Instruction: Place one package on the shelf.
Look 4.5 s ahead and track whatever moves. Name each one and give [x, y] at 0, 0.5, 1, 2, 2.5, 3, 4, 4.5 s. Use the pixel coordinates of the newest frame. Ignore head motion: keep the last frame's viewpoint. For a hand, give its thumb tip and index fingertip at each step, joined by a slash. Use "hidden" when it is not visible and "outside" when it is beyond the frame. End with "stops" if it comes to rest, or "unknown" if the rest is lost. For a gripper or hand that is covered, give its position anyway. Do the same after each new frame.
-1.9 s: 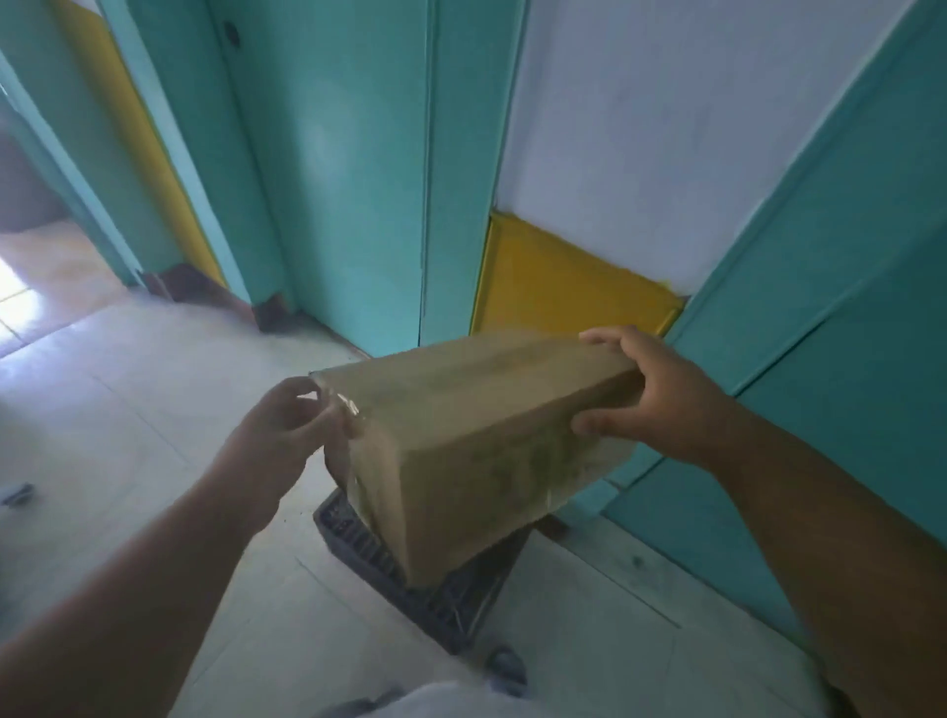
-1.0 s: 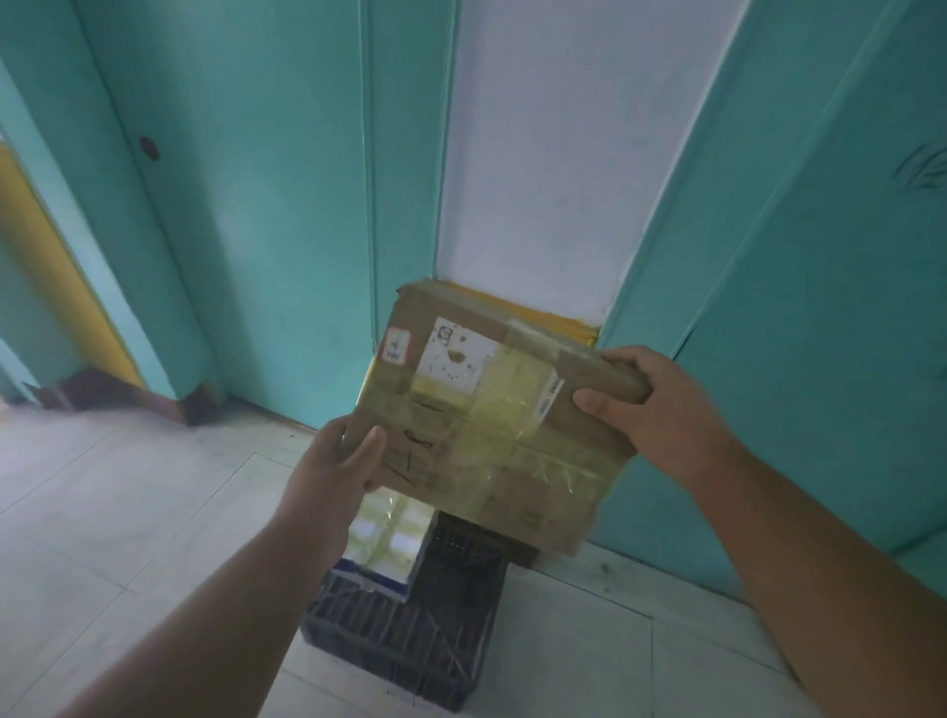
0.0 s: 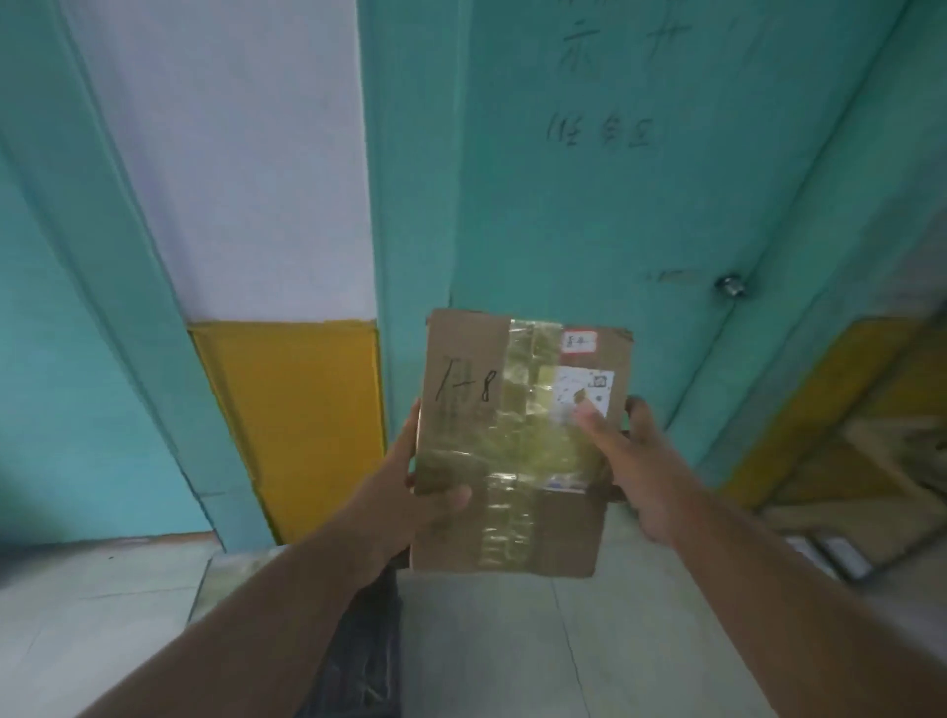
brown cardboard box with yellow tape: [521, 444] outside outside outside outside outside [931, 543] [946, 553]
left hand: [470, 496]/[443, 403] [920, 590]/[911, 537] outside outside outside outside [944, 568]/[912, 555] outside
right hand: [573, 403]/[590, 408] outside outside outside outside outside [930, 522]/[915, 496] outside

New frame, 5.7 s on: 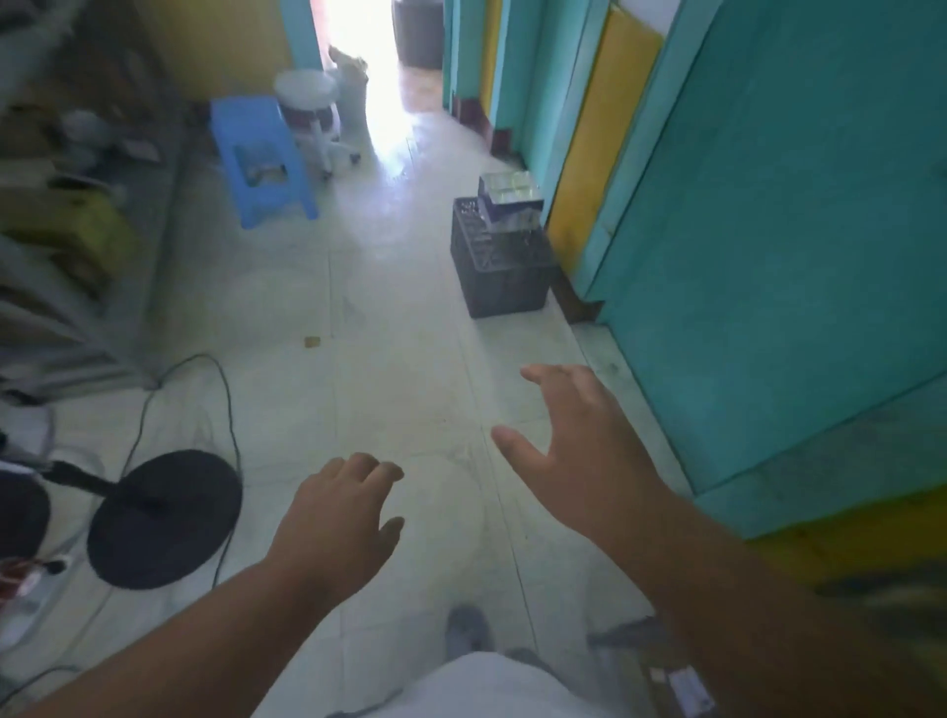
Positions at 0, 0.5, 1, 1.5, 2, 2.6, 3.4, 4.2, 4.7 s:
white and blue printed toast box: [509, 200] [509, 200] [509, 200] [509, 200] [509, 200] [503, 192] [497, 37] [512, 52] [534, 127]
left hand: [403, 521]/[399, 473] [394, 234]/[391, 215] [459, 104]/[459, 93] [472, 89]/[476, 85] [482, 159]/[483, 159] [483, 173]/[478, 172] [456, 35]/[470, 26] [472, 33]/[479, 33] [530, 82]/[543, 83]
right hand: [496, 420]/[521, 358] [451, 136]/[470, 111] [514, 33]/[529, 21] [513, 49]/[527, 47] [519, 134]/[532, 135] [522, 177]/[538, 177] outside/[522, 13] [500, 25]/[510, 27] [508, 70]/[536, 94]

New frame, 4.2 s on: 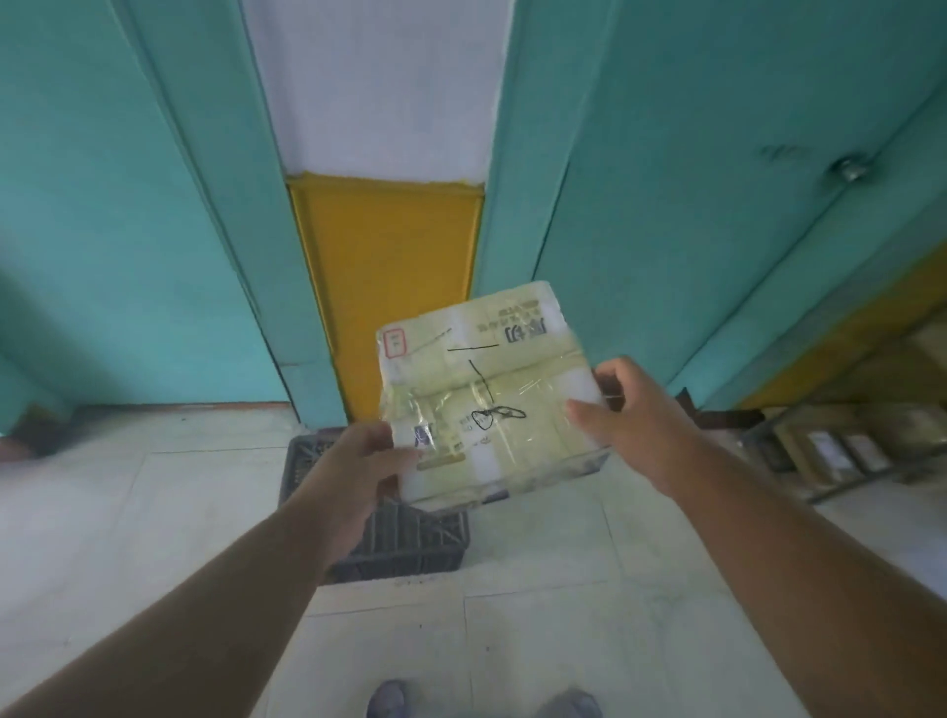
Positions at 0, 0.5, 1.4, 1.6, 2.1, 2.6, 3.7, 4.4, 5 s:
white and blue printed toast box: [491, 395] [888, 441] outside outside outside outside outside outside outside
left hand: [418, 461]/[415, 444] [800, 415]/[795, 396] outside outside outside outside outside outside outside
right hand: [562, 405]/[581, 389] outside outside outside outside outside outside outside outside

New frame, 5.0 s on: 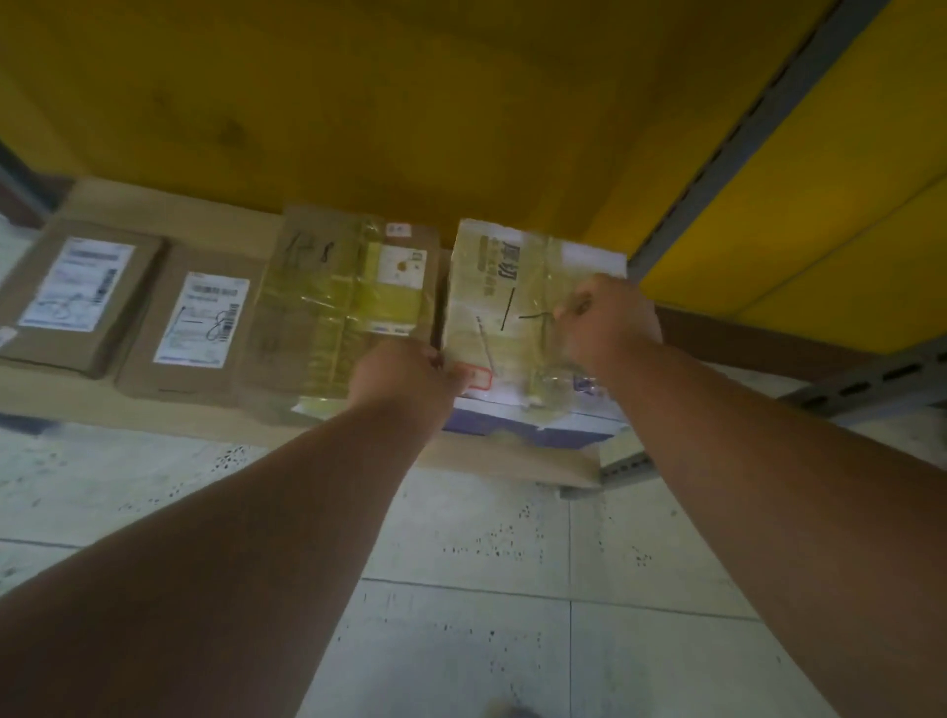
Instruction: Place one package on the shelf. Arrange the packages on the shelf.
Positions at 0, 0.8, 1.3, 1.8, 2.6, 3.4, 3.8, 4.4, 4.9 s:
white and blue printed toast box: [533, 329] [575, 394] [575, 394] [575, 394] hidden hidden hidden hidden hidden
left hand: [466, 365]/[457, 380] [402, 610]/[395, 533] unknown
right hand: [561, 305]/[574, 299] [491, 523]/[511, 456] unknown

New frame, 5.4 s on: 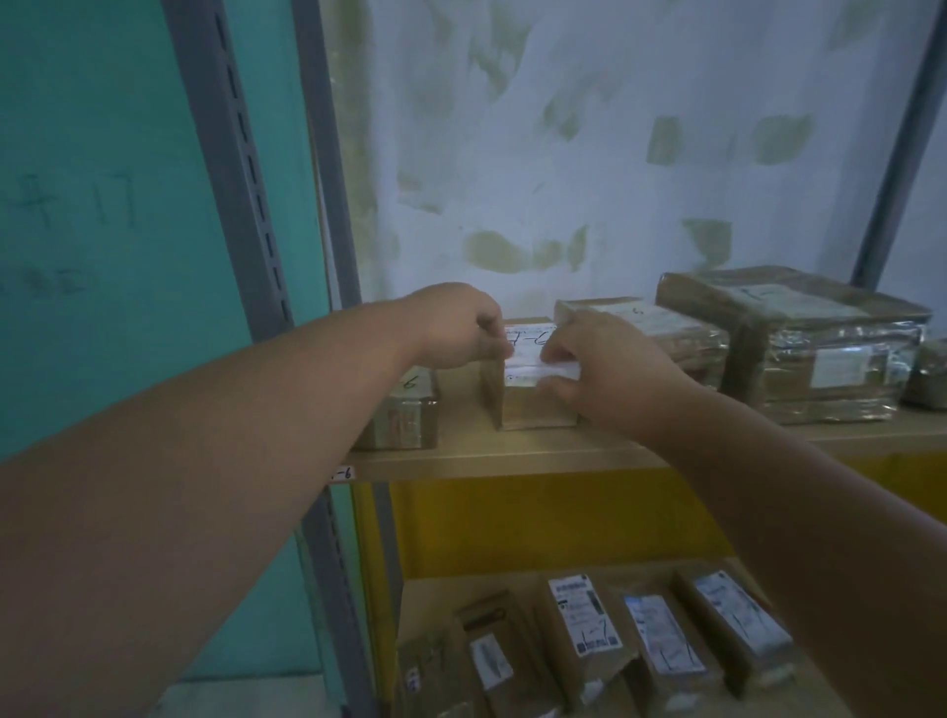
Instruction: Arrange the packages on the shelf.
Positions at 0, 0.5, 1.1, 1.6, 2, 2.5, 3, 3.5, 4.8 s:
small brown box with white label top: [533, 375] [500, 387] [499, 386] [529, 399] stops
medium brown box with black print: [663, 340] [663, 340] [663, 340] [655, 367] [634, 367] [632, 374] [652, 367] stops
large tape-wrapped brown box: [799, 340] [799, 340] [799, 340] [799, 340] [799, 340] [799, 340] [773, 350] [746, 353] [759, 356]
left hand: [513, 345]/[501, 341] [479, 358]/[471, 346] [487, 344]/[482, 332] [630, 345]/[646, 327] [611, 359]/[615, 341] [598, 357]/[602, 342] [749, 328]/[735, 299] [797, 345]/[787, 309] [815, 296]/[785, 291]
right hand: [540, 375]/[541, 351] [527, 379]/[517, 361] [558, 365]/[561, 335] [706, 341]/[696, 313] [675, 344]/[672, 346] [663, 346]/[661, 347] [878, 322]/[873, 276] [856, 287]/[835, 257] [891, 277]/[874, 258]

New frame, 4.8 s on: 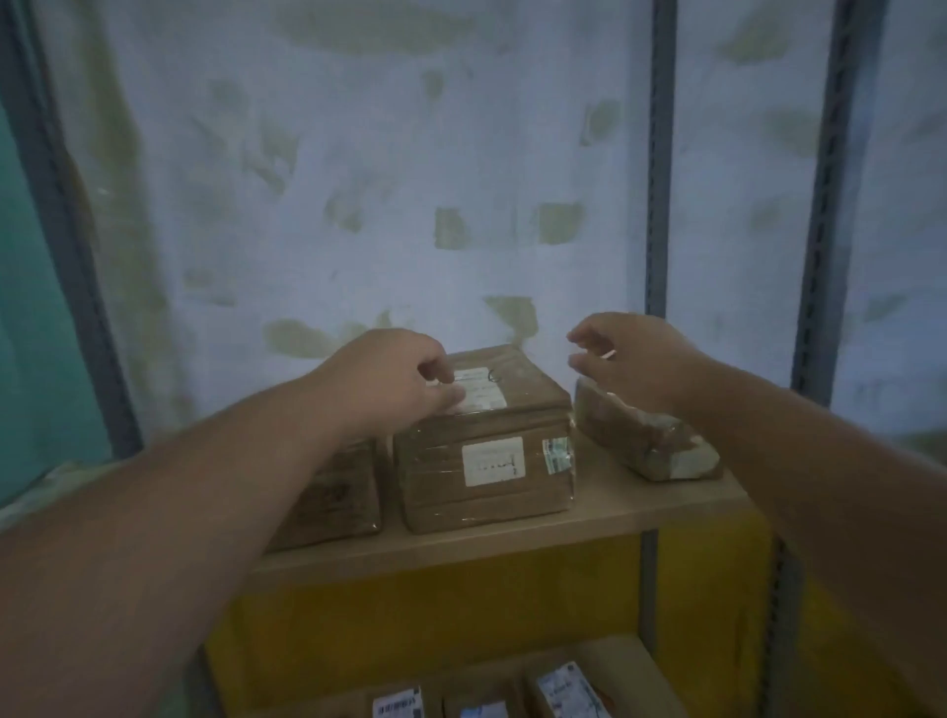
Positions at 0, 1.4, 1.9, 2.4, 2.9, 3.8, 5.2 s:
crumpled tape-wrapped parcel: [651, 434] [624, 436] [646, 432] [644, 438] [644, 438] hidden hidden
left hand: [467, 386]/[453, 381] [602, 416]/[601, 409] [624, 398]/[618, 377] [651, 455]/[619, 432] outside outside outside
right hand: [570, 358]/[568, 338] [649, 454]/[651, 422] [701, 389]/[694, 353] [695, 355]/[669, 318] outside/[184, 644] outside outside

